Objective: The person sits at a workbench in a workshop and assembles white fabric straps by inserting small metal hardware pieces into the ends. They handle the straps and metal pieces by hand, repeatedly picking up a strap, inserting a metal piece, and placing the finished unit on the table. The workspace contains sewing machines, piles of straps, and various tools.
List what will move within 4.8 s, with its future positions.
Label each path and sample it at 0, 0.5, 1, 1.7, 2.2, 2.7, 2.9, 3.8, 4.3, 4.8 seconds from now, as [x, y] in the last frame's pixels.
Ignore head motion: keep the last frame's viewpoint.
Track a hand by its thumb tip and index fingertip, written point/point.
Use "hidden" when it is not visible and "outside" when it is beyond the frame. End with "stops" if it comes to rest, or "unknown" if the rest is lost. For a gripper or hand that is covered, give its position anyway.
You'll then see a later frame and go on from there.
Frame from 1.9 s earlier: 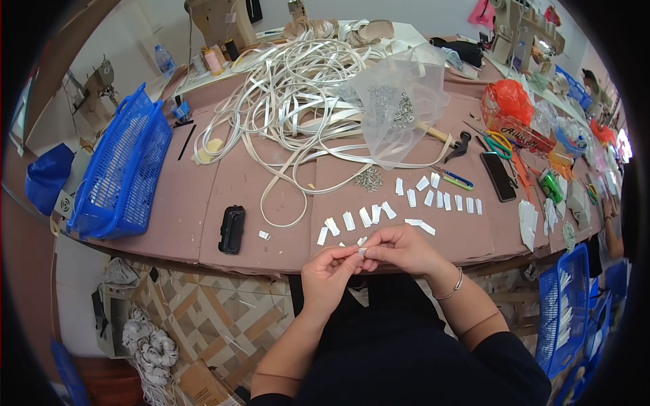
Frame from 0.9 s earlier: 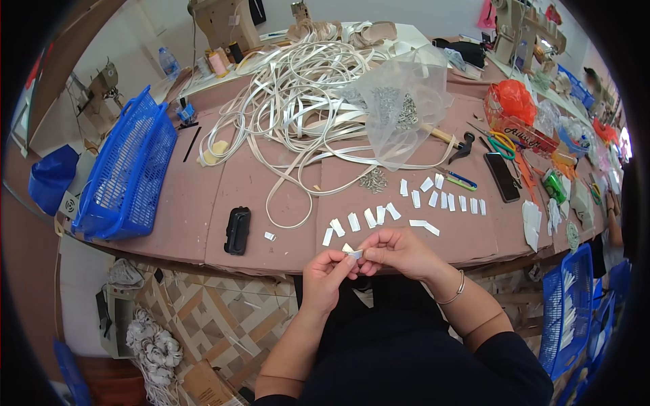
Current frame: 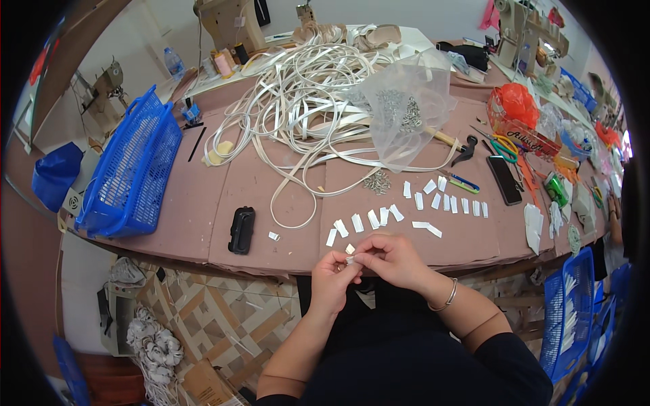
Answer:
short white strap piece: [351, 260] [353, 261] [269, 244] stops
short white strap piece: [340, 227] [340, 227] [340, 227] [340, 227] [343, 225] [346, 223] [354, 211] [359, 220] [360, 222] [364, 232]
small metal buckle: hidden hidden hidden hidden [398, 177] [370, 212] [373, 208] [364, 217] [361, 222] [363, 235]
left hand: [356, 259]/[354, 259] [355, 258]/[352, 261] [271, 245]/[269, 246] [324, 245]/[320, 240] [347, 226]/[346, 214] [350, 223]/[347, 217] [350, 216]/[346, 209] [358, 226]/[350, 224] [359, 228]/[353, 226] [361, 244]/[358, 237]
right hand: [361, 256]/[360, 253] [362, 250]/[356, 255] [386, 231]/[381, 231] [391, 193]/[395, 189] [400, 181]/[399, 178] [379, 212]/[374, 210] [380, 207]/[375, 206] [372, 216]/[370, 213] [368, 224]/[368, 221] [369, 236]/[365, 228]

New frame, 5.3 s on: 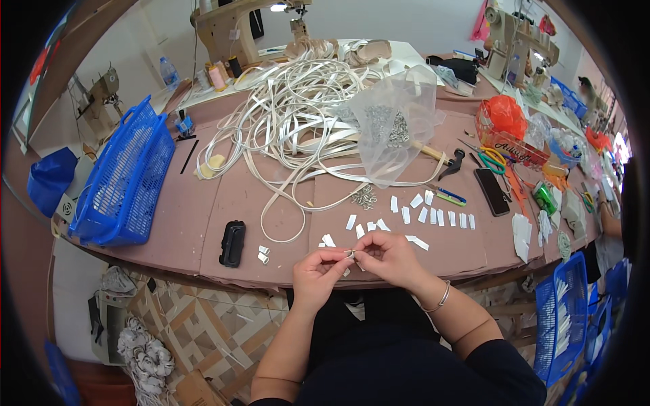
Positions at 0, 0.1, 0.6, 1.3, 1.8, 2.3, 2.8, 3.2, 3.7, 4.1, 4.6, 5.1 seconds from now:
right hand: [358, 256]/[356, 253] [358, 258]/[356, 256] [361, 263]/[359, 259] [360, 264]/[361, 261] [359, 264]/[361, 261] [360, 263]/[362, 260] [362, 263]/[364, 259] [360, 266]/[363, 259] [366, 262]/[364, 253] [357, 262]/[355, 257] [362, 265]/[364, 265] [360, 264]/[358, 262]

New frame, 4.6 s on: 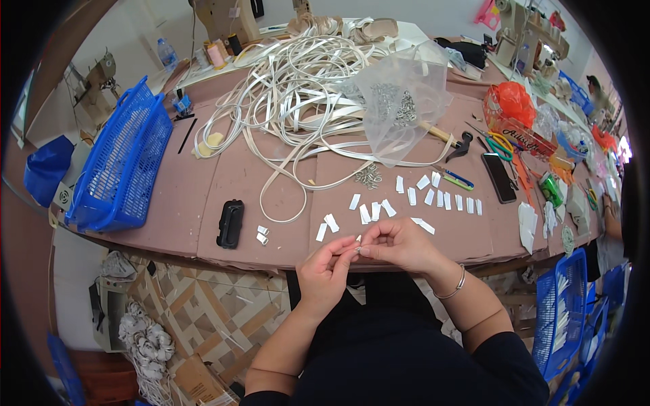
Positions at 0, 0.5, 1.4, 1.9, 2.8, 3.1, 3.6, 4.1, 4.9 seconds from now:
short white strap piece: [357, 248] [352, 243] [253, 236] stops
short white strap piece: [354, 201] [354, 201] [354, 201] [357, 200] [369, 207] [370, 212] [369, 213] [365, 223] [366, 232]
small metal buckle: hidden hidden hidden [382, 186] [369, 202] [368, 209] [368, 212] [364, 222] [364, 231]
left hand: [351, 251]/[350, 238] [351, 247]/[348, 235] [298, 232]/[295, 229] [354, 201]/[353, 194] [365, 216]/[359, 211] [364, 219]/[360, 212] [366, 222]/[362, 214] [361, 229]/[357, 224] [358, 237]/[355, 233]
right hand: [365, 248]/[367, 248] [363, 246]/[361, 244] [377, 189]/[383, 188] [388, 188]/[389, 186] [376, 206]/[375, 200] [380, 209]/[380, 204] [376, 218]/[375, 211] [373, 224]/[369, 218] [373, 233]/[373, 231]

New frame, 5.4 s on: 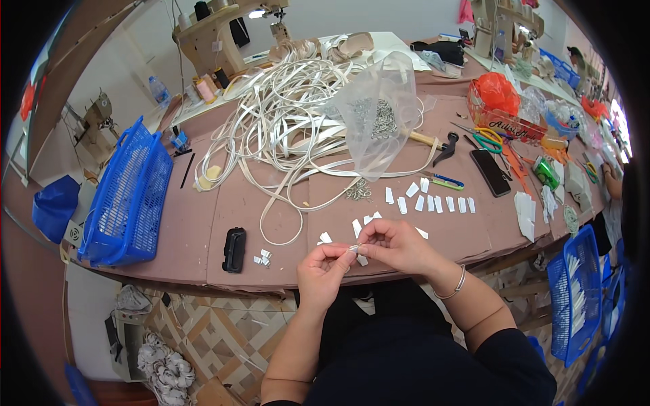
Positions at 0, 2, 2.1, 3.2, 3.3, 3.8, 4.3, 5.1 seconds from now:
short white strap piece: [354, 249] [352, 255] [352, 255] [354, 258] [353, 258] [354, 256] [352, 255] [348, 261]
right hand: [362, 249]/[362, 247] [372, 262]/[364, 258] [372, 260]/[364, 256] [361, 256]/[360, 256] [361, 254]/[360, 254] [362, 251]/[360, 256] [359, 251]/[360, 257] [357, 260]/[356, 261]

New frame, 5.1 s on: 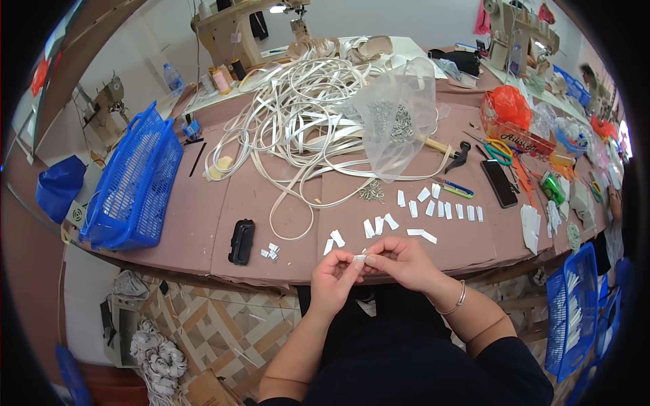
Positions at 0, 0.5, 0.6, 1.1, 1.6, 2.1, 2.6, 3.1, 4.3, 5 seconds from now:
short white strap piece: [360, 259] [325, 268] [283, 264] [275, 262] [267, 260] stops
short white strap piece: [328, 247] [328, 247] [328, 247] [328, 247] [328, 245] [330, 243] [327, 240] [350, 234] [363, 233] [361, 241]
small metal buckle: hidden hidden hidden hidden [389, 200] [422, 200] [400, 222] [360, 227] [362, 233] [361, 241]
left hand: [358, 263]/[358, 261] [324, 271]/[322, 271] [283, 266]/[280, 267] [299, 258]/[297, 251] [331, 249]/[326, 245] [332, 247]/[325, 240] [329, 246]/[321, 233] [353, 238]/[346, 229] [360, 246]/[356, 239] [358, 250]/[354, 242]
right hand: [369, 259]/[367, 260] [362, 267]/[361, 267] [370, 253]/[370, 253] [387, 200]/[390, 200] [395, 205]/[395, 201] [428, 199]/[430, 194] [404, 220]/[404, 216] [368, 229]/[366, 225] [368, 234]/[368, 230] [369, 244]/[366, 238]

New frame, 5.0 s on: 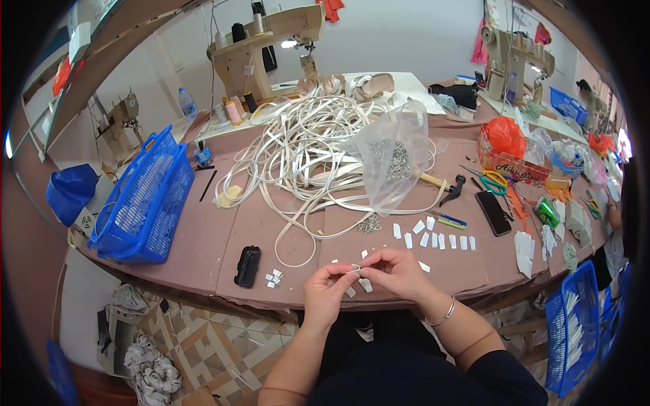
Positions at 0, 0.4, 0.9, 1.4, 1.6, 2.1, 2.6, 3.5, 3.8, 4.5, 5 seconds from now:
short white strap piece: [356, 268] [357, 272] [363, 274] [361, 276] [361, 279] [362, 282] [357, 283] [365, 278] [364, 282] [272, 278] [276, 280]
left hand: [354, 276]/[351, 269] [355, 281]/[353, 275] [359, 282]/[357, 276] [357, 283]/[354, 279] [358, 285]/[354, 281] [357, 288]/[350, 285] [352, 287]/[347, 277] [356, 285]/[351, 273] [358, 286]/[361, 278] [269, 277]/[266, 270] [338, 270]/[342, 260]
right hand: [365, 271]/[362, 265] [369, 274]/[364, 269] [370, 274]/[368, 273] [370, 279]/[369, 277] [370, 283]/[370, 278] [369, 284]/[369, 280] [377, 288]/[374, 285] [370, 282]/[372, 280] [368, 287]/[371, 285] [381, 234]/[383, 230] [382, 238]/[384, 233]

